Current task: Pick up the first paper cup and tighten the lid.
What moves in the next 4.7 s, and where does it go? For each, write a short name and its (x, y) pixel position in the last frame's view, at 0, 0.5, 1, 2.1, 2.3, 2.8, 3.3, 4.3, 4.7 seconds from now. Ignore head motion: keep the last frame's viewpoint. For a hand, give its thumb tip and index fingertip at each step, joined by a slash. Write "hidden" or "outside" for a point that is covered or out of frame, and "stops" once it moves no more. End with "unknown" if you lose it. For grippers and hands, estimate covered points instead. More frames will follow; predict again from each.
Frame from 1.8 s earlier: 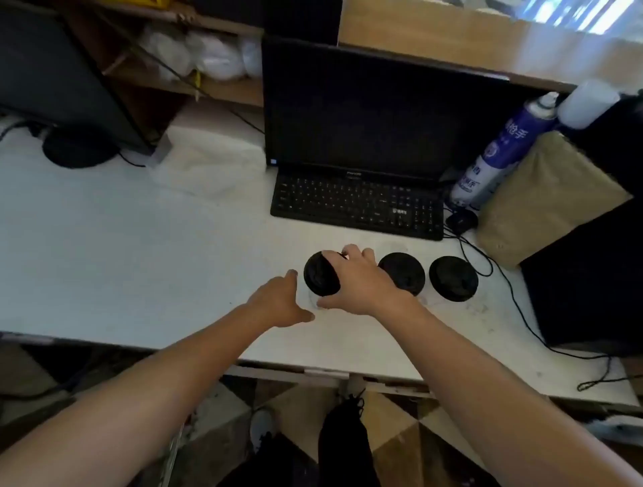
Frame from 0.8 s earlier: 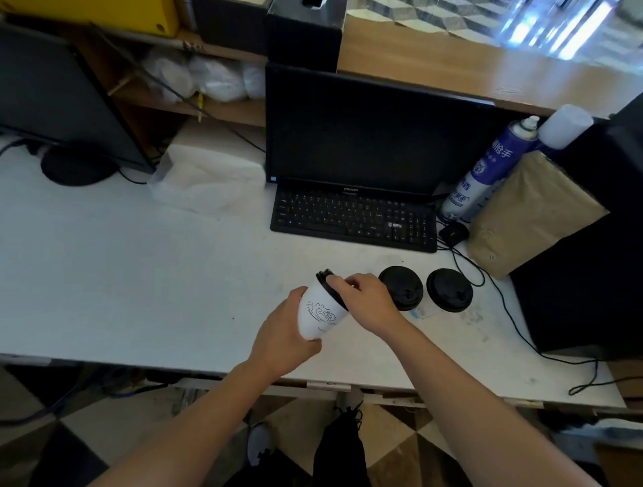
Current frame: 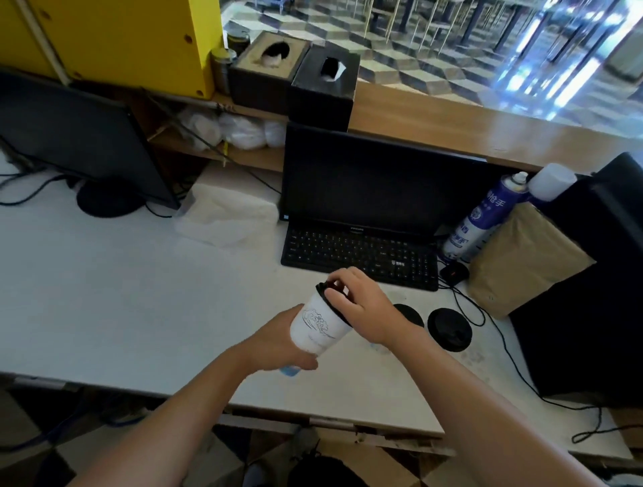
white paper cup with black lid: (316, 326) (320, 312) (319, 307) (309, 325) (308, 326) (311, 340) (300, 322) (310, 330) (304, 335)
left hand: (318, 363)/(322, 327) (325, 345)/(326, 312) (320, 335)/(310, 298) (290, 314)/(302, 299) (293, 313)/(301, 301) (301, 315)/(306, 310) (311, 346)/(296, 310) (289, 320)/(302, 311) (287, 325)/(296, 318)
right hand: (326, 288)/(325, 287) (330, 272)/(322, 269) (331, 271)/(331, 279) (335, 310)/(323, 305) (333, 315)/(322, 311) (330, 309)/(320, 314) (303, 305)/(318, 310) (328, 308)/(317, 312) (323, 314)/(313, 318)

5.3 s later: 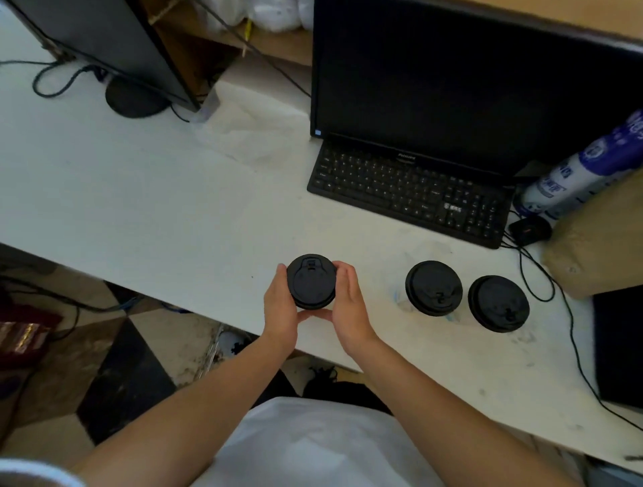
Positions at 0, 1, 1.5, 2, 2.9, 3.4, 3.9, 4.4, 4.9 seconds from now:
left hand: (284, 266)/(308, 265) (295, 267)/(302, 253) (279, 275)/(290, 281) (281, 268)/(289, 280) (280, 270)/(293, 256) (279, 269)/(287, 283) (277, 276)/(284, 269) (282, 264)/(292, 275) (278, 262)/(289, 269)
right hand: (339, 268)/(325, 265) (339, 261)/(326, 262) (337, 272)/(321, 269) (333, 261)/(317, 267) (340, 263)/(326, 266) (337, 267)/(321, 267) (334, 273)/(326, 259) (331, 264)/(316, 267) (329, 259)/(316, 266)

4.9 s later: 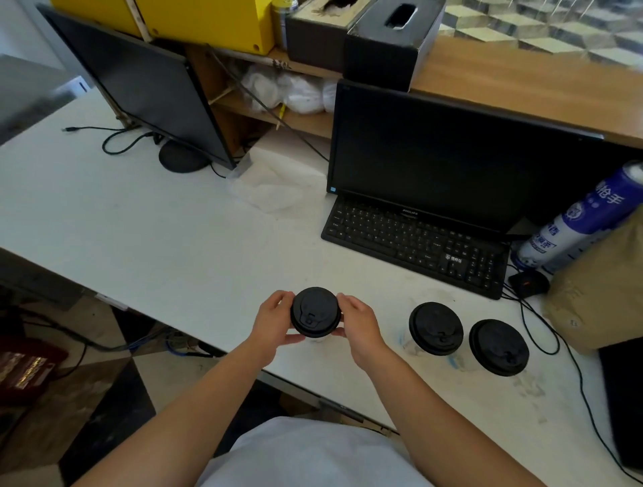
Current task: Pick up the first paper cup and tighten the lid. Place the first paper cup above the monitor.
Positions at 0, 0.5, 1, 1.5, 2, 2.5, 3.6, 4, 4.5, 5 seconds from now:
white paper cup with black lid: (315, 313) (318, 315) (325, 323) (327, 325) (326, 323) (330, 320) (318, 332) (323, 320) (350, 274) (378, 231)
left hand: (293, 295)/(302, 302) (297, 297)/(297, 306) (303, 300)/(300, 316) (309, 301)/(307, 320) (301, 300)/(314, 299) (307, 301)/(310, 315) (296, 301)/(311, 308) (290, 316)/(282, 307) (304, 372)/(277, 318) (305, 373)/(277, 319)
right hand: (339, 295)/(326, 302) (335, 290)/(330, 296) (343, 295)/(333, 305) (334, 287)/(328, 303) (339, 290)/(337, 307) (354, 302)/(334, 304) (317, 341)/(320, 303) (310, 338)/(319, 293) (353, 294)/(329, 247) (365, 263)/(352, 240)

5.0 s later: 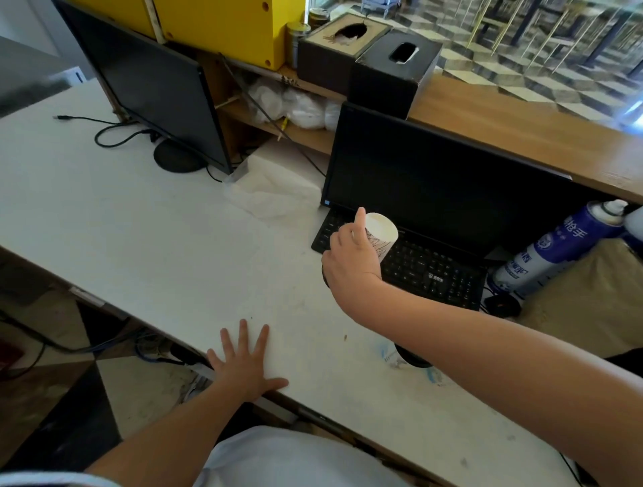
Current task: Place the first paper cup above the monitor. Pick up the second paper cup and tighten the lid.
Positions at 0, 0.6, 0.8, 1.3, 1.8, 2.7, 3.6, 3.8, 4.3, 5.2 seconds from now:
white paper cup with black lid: (372, 244) (351, 252) (331, 256) (331, 267) (339, 248) (471, 70) (480, 80) stops
white paper cup with black lid: (405, 355) (405, 355) (405, 355) (405, 355) (405, 355) hidden hidden hidden hidden (433, 337)
left hand: (288, 380)/(263, 324) (287, 381)/(263, 324) (287, 380)/(263, 324) (299, 351)/(264, 302) (342, 272)/(331, 228) (473, 93)/(473, 56) (466, 105)/(471, 73) (464, 109)/(460, 74) (481, 107)/(477, 75) (378, 341)/(389, 311)
right hand: (357, 273)/(346, 251) (346, 274)/(330, 226) (316, 271)/(341, 232) (314, 278)/(343, 245) (320, 263)/(352, 225) (459, 85)/(497, 38) (467, 90)/(502, 63) (465, 97)/(498, 72) (499, 105)/(517, 95) (410, 349)/(417, 309)

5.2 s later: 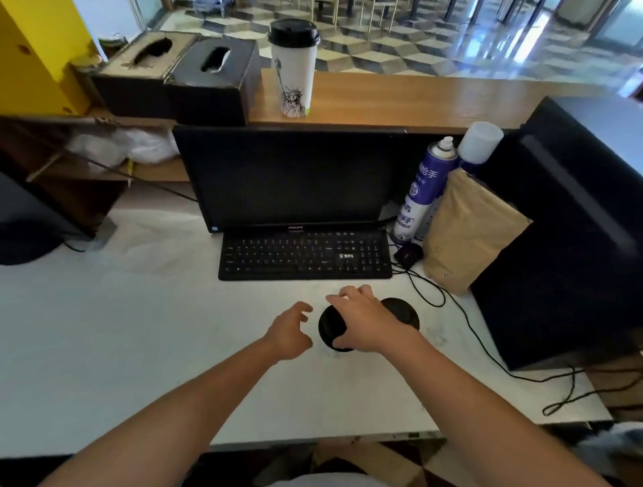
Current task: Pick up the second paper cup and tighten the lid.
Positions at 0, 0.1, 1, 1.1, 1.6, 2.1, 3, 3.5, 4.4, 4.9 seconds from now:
white paper cup with black lid: (338, 327) (335, 327) (247, 352) (249, 354) (244, 368) (254, 340) (252, 338) (228, 327) (228, 328) (228, 334)
left hand: (309, 344)/(311, 310) (318, 352)/(312, 319) (264, 375)/(244, 344) (270, 380)/(248, 346) (257, 394)/(267, 359) (251, 395)/(254, 355) (259, 393)/(261, 358) (236, 350)/(212, 322) (244, 359)/(225, 328) (242, 358)/(217, 337)
right hand: (335, 339)/(331, 298) (329, 343)/(328, 303) (239, 322)/(255, 329) (238, 318)/(259, 330) (240, 312)/(256, 328) (257, 293)/(262, 303) (247, 316)/(237, 286) (229, 304)/(253, 296) (220, 309)/(248, 290) (215, 313)/(247, 298)

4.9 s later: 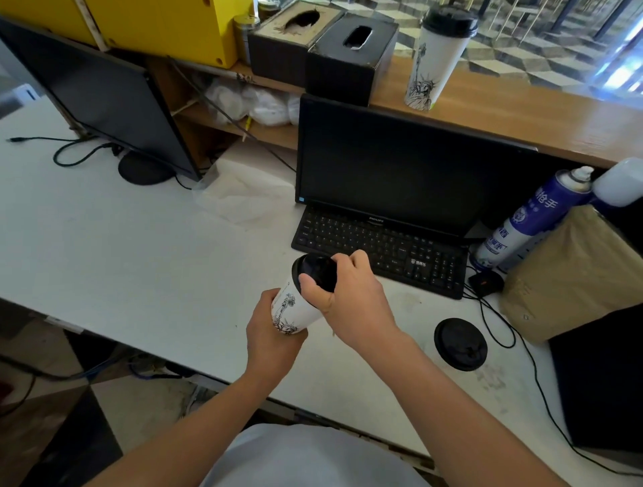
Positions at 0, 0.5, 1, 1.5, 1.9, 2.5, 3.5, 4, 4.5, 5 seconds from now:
white paper cup with black lid: (300, 297) (315, 298) (316, 319) (319, 321) (319, 320) (321, 324) (319, 319) (317, 318) stops
left hand: (304, 324)/(289, 297) (321, 327)/(314, 281) (297, 299)/(310, 298) (293, 308)/(310, 307) (298, 313)/(304, 295) (297, 305)/(299, 310) (290, 307)/(295, 308) (292, 303)/(296, 296) (294, 299)/(297, 298) (293, 299)/(301, 310)
right hand: (301, 274)/(328, 270) (311, 308)/(327, 266) (334, 303)/(319, 297) (342, 307)/(328, 308) (339, 306)/(329, 300) (345, 313)/(325, 313) (342, 313)/(329, 312) (343, 304)/(338, 295) (340, 305)/(322, 306) (338, 308)/(323, 304)

